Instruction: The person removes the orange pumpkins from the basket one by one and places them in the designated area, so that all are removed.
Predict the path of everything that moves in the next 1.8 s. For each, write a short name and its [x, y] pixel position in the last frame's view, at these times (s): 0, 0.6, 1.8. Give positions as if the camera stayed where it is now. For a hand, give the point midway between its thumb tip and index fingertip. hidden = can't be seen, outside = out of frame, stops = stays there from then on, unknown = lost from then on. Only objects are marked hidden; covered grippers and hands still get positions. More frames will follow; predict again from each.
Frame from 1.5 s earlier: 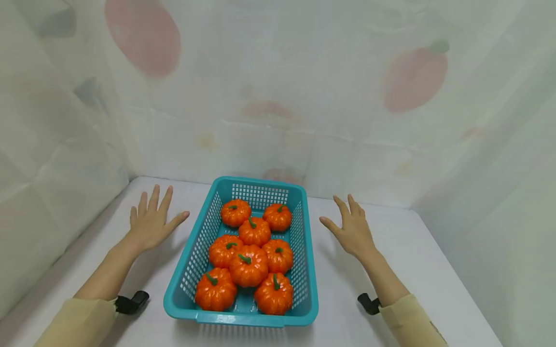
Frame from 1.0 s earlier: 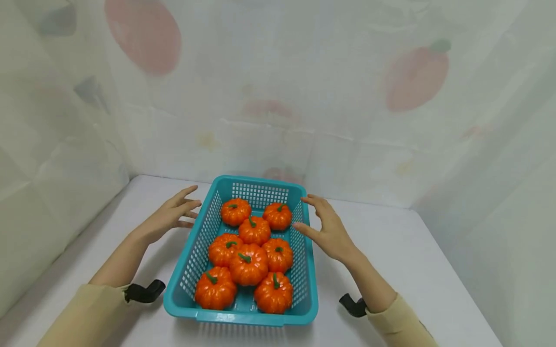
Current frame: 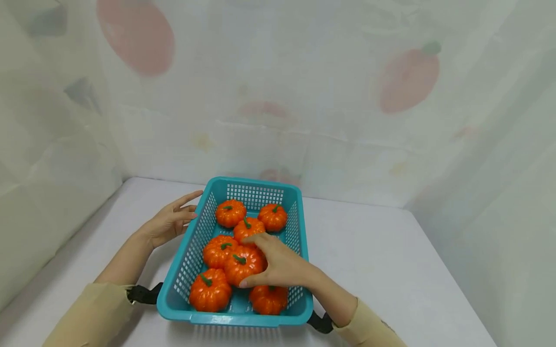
small orange pumpkin: [244, 265] [243, 266] [260, 233]
right hand: [233, 263] [234, 264] [253, 231]

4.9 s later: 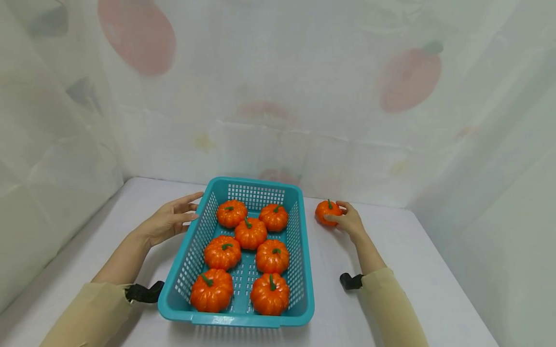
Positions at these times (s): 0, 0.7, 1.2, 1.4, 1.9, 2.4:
right hand: [325, 210] [323, 210] [326, 204] [328, 194] [308, 161] [263, 149]

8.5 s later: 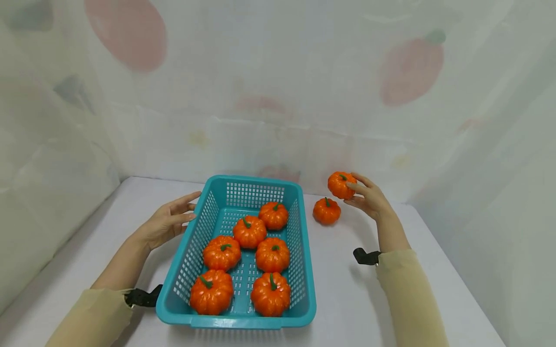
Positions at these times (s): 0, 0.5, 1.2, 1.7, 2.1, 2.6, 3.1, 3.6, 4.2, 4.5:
small orange pumpkin: [342, 185] [359, 203] [358, 213] stops
right hand: [344, 178] [361, 197] [359, 206] [360, 207] [362, 207] [365, 205] [367, 189] [334, 181] [281, 192] [256, 206]

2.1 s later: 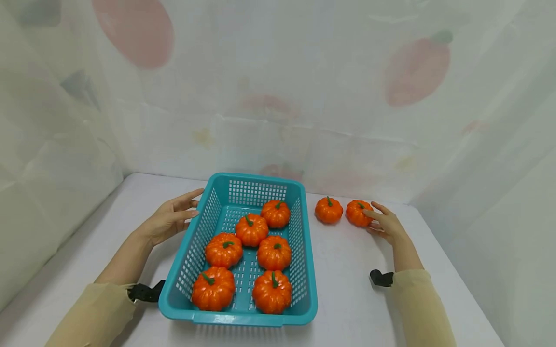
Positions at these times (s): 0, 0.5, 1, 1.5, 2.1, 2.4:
right hand: [364, 206] [367, 205] [370, 189] [336, 180] [283, 191] [259, 204]

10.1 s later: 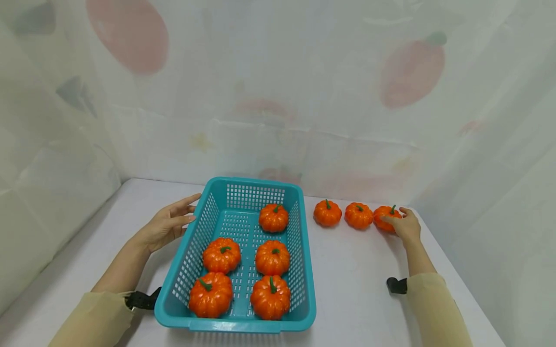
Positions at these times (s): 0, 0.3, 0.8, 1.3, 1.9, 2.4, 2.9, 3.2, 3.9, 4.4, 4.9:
small orange pumpkin: [274, 219] [274, 219] [274, 219] [274, 219] [274, 219] [274, 219] [274, 219] [274, 219] [266, 221] [262, 222] [258, 207]
right hand: [389, 213] [394, 208] [390, 194] [363, 185] [315, 182] [275, 188] [256, 196] [252, 202] [253, 218] [251, 220] [247, 205]

